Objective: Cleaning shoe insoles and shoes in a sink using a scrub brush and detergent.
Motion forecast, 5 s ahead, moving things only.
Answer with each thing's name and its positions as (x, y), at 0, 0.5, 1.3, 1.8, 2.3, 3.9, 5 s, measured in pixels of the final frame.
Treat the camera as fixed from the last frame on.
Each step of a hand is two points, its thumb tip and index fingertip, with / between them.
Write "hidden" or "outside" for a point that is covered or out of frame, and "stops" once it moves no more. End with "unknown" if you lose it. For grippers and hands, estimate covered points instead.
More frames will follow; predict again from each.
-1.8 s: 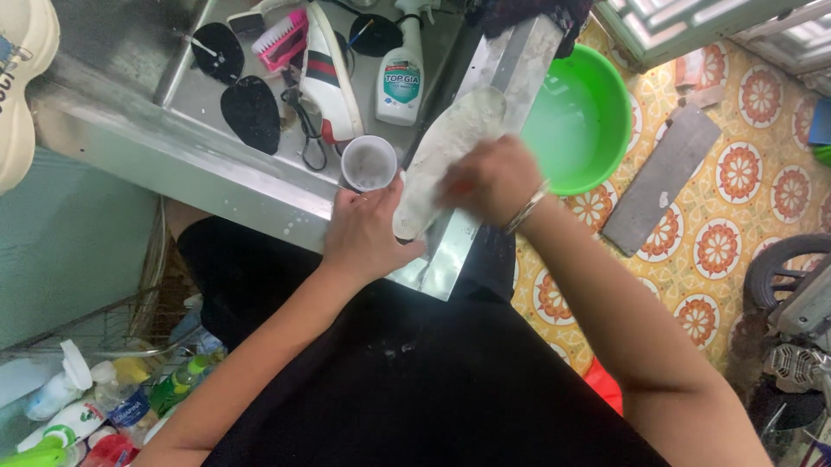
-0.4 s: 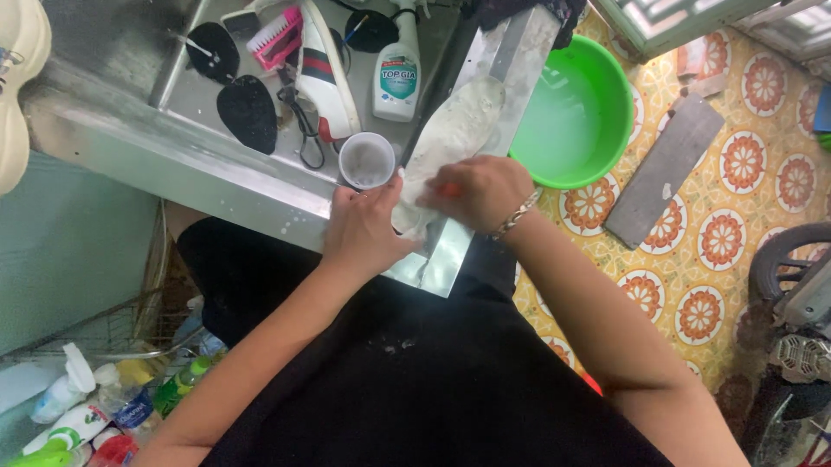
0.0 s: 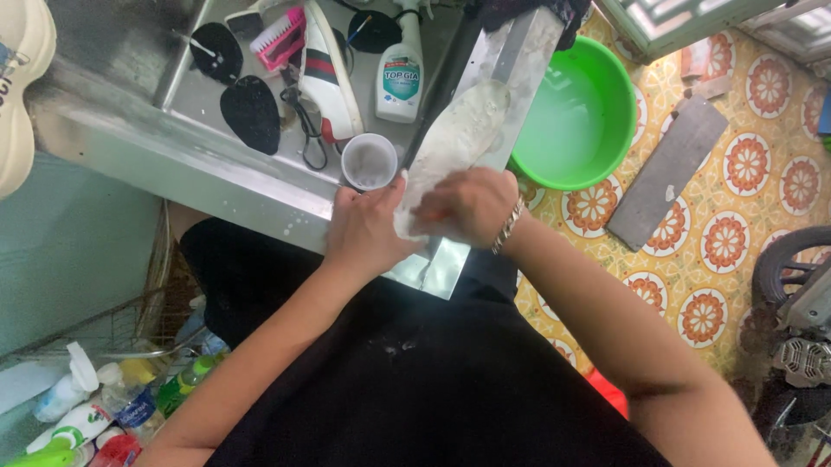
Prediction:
white shoe insole: (451, 149) (446, 149) (450, 143) (466, 126) (436, 171) (324, 94) (271, 59)
orange-handled scrub brush: (428, 215) (451, 180) (442, 190) (422, 203) (441, 171) hidden hidden
left hand: (427, 244)/(403, 176) (424, 244)/(404, 176) (423, 243)/(404, 175) (425, 241)/(406, 175) (423, 244)/(406, 178) (306, 159)/(313, 127) (226, 92)/(298, 80)
right hand: (423, 228)/(426, 217) (441, 200)/(447, 185) (437, 211)/(442, 199) (423, 217)/(427, 205) (429, 200)/(437, 184) unknown

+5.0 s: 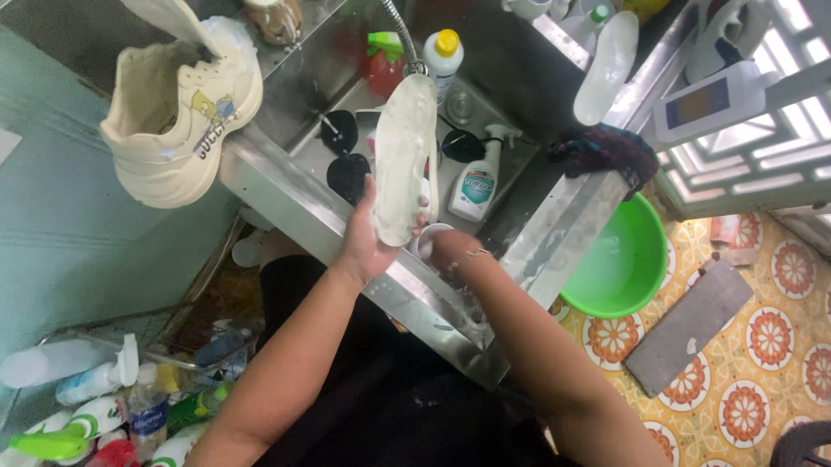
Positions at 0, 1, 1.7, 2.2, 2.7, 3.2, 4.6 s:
white shoe insole: (404, 156) (496, 181) (485, 168) (483, 170) (495, 180) (490, 168) (477, 171)
left hand: (364, 171)/(415, 173) (457, 204)/(493, 224) (447, 198)/(491, 211) (449, 198)/(492, 212) (457, 199)/(494, 212) (445, 194)/(488, 212) (438, 196)/(484, 216)
right hand: (435, 255)/(434, 251) (479, 262)/(492, 255) (470, 255)/(482, 251) (473, 273)/(487, 267) (479, 260)/(489, 255) stops

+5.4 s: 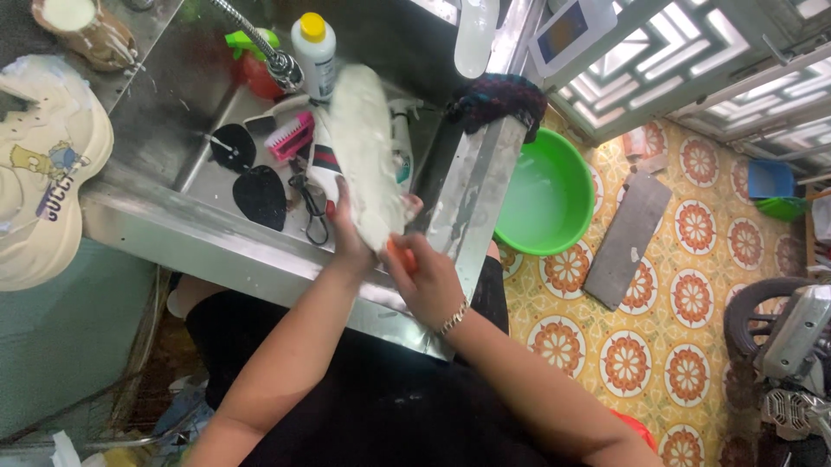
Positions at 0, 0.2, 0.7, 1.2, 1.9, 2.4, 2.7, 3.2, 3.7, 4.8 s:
white shoe insole: (365, 153) (384, 147) (374, 156) (401, 156) (390, 155) (408, 152) (412, 158) (415, 159) (411, 164) (424, 222)
orange-handled scrub brush: (393, 245) (405, 216) (393, 243) (403, 238) (397, 243) (406, 199) (410, 218) (406, 210) (401, 240) (429, 219)
left hand: (344, 179)/(396, 170) (350, 182)/(394, 171) (353, 183)/(403, 178) (364, 189)/(409, 189) (360, 186)/(402, 183) (369, 187)/(407, 185) (370, 189)/(411, 190) (375, 192)/(414, 198) (377, 190)/(412, 190) (401, 209)/(420, 226)
right hand: (391, 249)/(401, 242) (398, 233)/(409, 223) (387, 248)/(400, 235) (394, 246)/(407, 234) (389, 250)/(401, 237) (400, 213)/(410, 207) (403, 228)/(412, 223) (396, 223)/(408, 213) (400, 241)/(411, 234) (434, 221)/(444, 214)

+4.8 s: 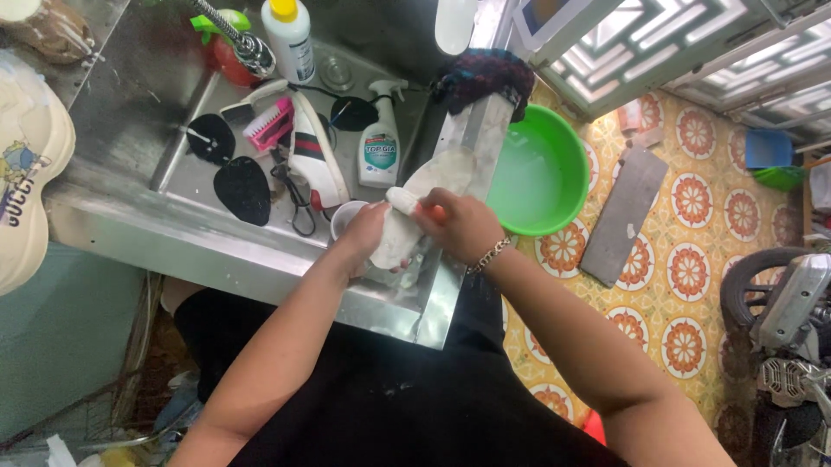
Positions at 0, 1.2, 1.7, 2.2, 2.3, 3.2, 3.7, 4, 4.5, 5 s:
white shoe insole: (415, 211) (413, 203) (374, 160) (378, 224) (389, 232) (414, 217) (415, 217) (414, 217) (412, 222) (417, 224)
orange-handled scrub brush: (421, 208) (445, 190) (456, 199) (470, 173) (466, 156) (448, 184) (458, 190) (451, 202) (444, 196) (449, 163)
left hand: (391, 199)/(412, 215) (366, 169)/(410, 202) (393, 196)/(395, 176) (348, 229)/(318, 205) (368, 257)/(349, 227) (410, 269)/(387, 217) (410, 269)/(390, 219) stops
right hand: (425, 209)/(436, 202) (439, 203)/(441, 193) (439, 223)/(447, 212) (451, 209)/(458, 189) (449, 190)/(459, 172) (444, 193)/(444, 182) (445, 198)/(444, 189) (438, 202)/(444, 197) (441, 194)/(443, 183) (452, 173)/(449, 173)

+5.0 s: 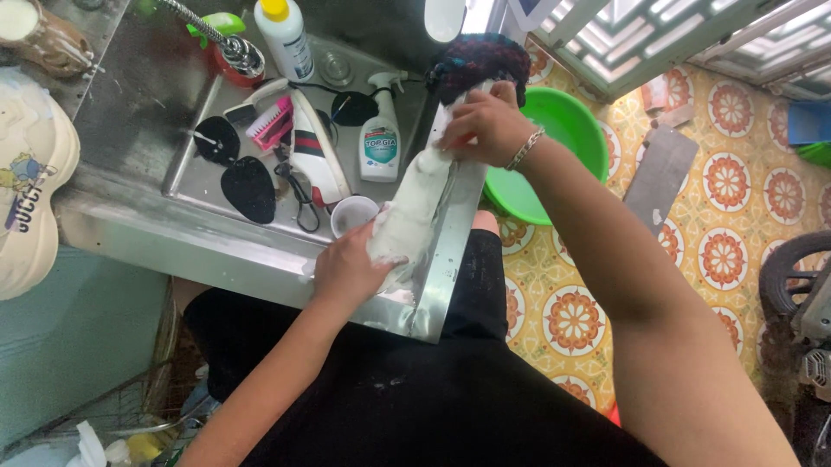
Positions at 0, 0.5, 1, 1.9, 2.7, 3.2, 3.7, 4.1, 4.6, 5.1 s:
orange-handled scrub brush: (444, 149) (425, 185) (436, 160) (426, 186) (435, 148) (409, 203) (439, 153) (424, 198) (437, 152) (418, 183)
right hand: (448, 159)/(445, 159) (428, 182)/(427, 178) (432, 169)/(429, 165) (431, 179)/(430, 175) (432, 169)/(425, 161) (426, 190)/(423, 181) (431, 176)/(426, 165) (433, 192)/(428, 185) (430, 173)/(429, 165) (424, 185)/(424, 171)

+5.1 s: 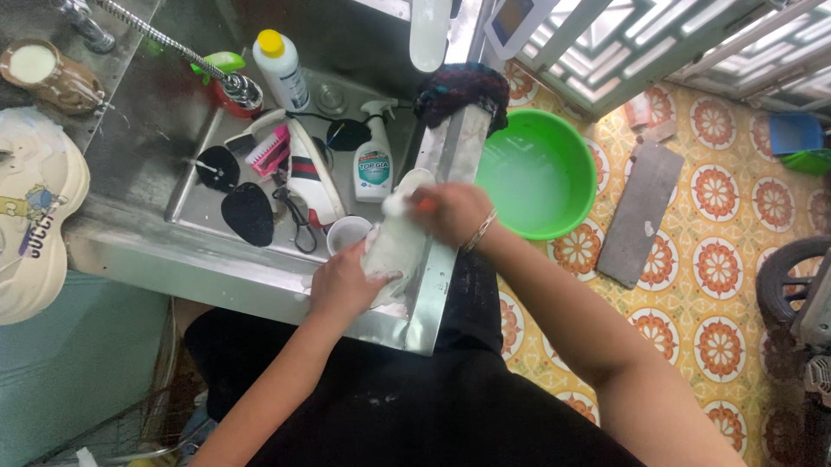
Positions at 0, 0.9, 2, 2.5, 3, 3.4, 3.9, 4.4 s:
orange-handled scrub brush: (413, 205) (418, 194) (414, 205) (425, 199) (437, 179) (410, 218) (429, 178) (436, 175)

